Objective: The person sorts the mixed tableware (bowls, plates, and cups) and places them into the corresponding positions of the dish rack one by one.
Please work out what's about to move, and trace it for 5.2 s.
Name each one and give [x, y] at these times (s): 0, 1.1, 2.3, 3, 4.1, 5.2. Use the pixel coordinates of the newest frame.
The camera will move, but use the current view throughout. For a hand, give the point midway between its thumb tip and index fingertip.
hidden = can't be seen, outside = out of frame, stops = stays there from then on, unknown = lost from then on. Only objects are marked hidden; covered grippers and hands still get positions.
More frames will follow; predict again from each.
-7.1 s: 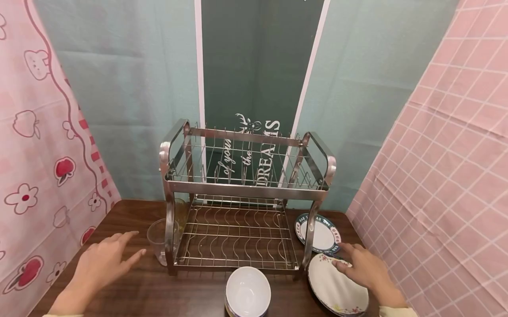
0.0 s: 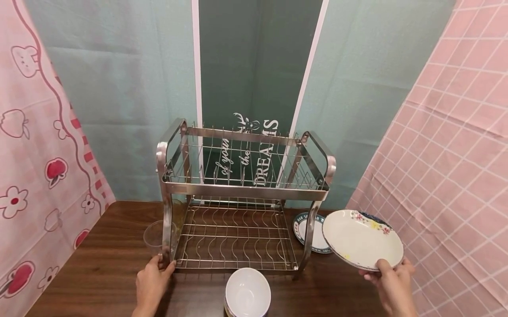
white floral dish: [363, 240] [377, 224] [386, 197] [394, 176] [380, 140] [349, 136]
right hand: [392, 262] [410, 244] [421, 212] [436, 195] [422, 151] [393, 136]

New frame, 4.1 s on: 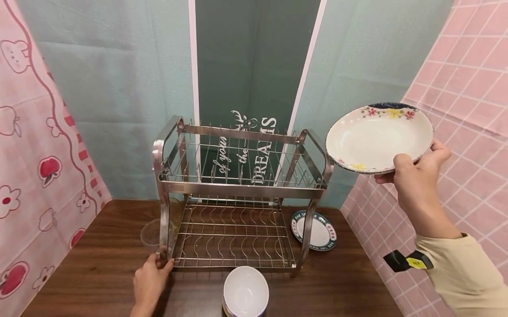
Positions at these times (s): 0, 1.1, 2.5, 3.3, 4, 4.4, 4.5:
white floral dish: [379, 138] [348, 134] [319, 136] [310, 136] [306, 142] stops
right hand: [421, 150] [392, 135] [356, 128] [339, 123] [332, 131] stops

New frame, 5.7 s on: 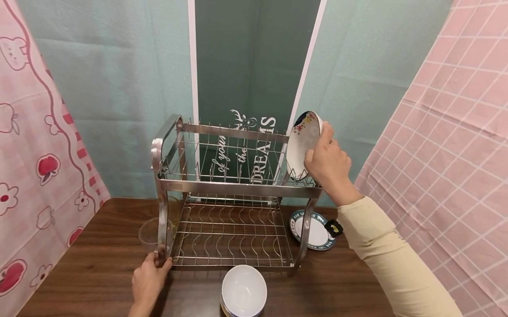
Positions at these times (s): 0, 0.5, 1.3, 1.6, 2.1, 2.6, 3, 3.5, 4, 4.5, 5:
right hand: [328, 135] [323, 139] [334, 164] [341, 169] [343, 188] [343, 203] [340, 214] [333, 216] [331, 225] [331, 232] [334, 237]

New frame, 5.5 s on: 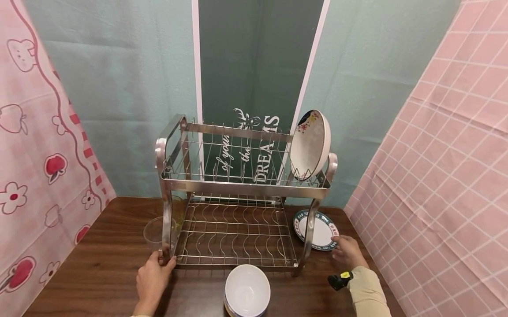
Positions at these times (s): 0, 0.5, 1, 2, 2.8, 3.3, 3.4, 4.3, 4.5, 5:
teal-rimmed plate with lettering: [317, 230] [316, 230] [317, 230] [318, 232] [326, 227] [334, 215] [334, 213] [345, 197] [348, 194] [355, 180]
right hand: [344, 241] [341, 249] [336, 251] [338, 251] [340, 245] [350, 233] [351, 230] [361, 212] [365, 207] [373, 194]

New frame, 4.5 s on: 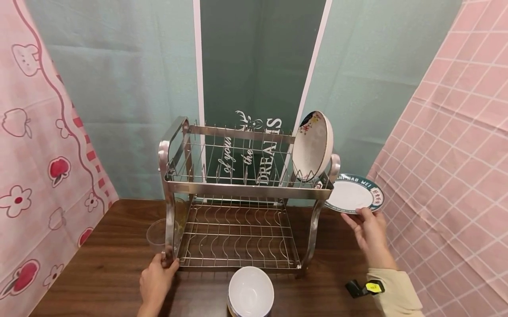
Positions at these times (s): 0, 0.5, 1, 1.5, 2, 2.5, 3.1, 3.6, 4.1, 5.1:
teal-rimmed plate with lettering: [352, 195] [359, 181] [369, 170] [375, 160] [385, 149] [390, 139] [388, 125] [390, 117] [382, 106] [350, 99]
right hand: [368, 208] [376, 194] [387, 183] [395, 174] [408, 163] [414, 153] [415, 137] [417, 128] [414, 121] [388, 110]

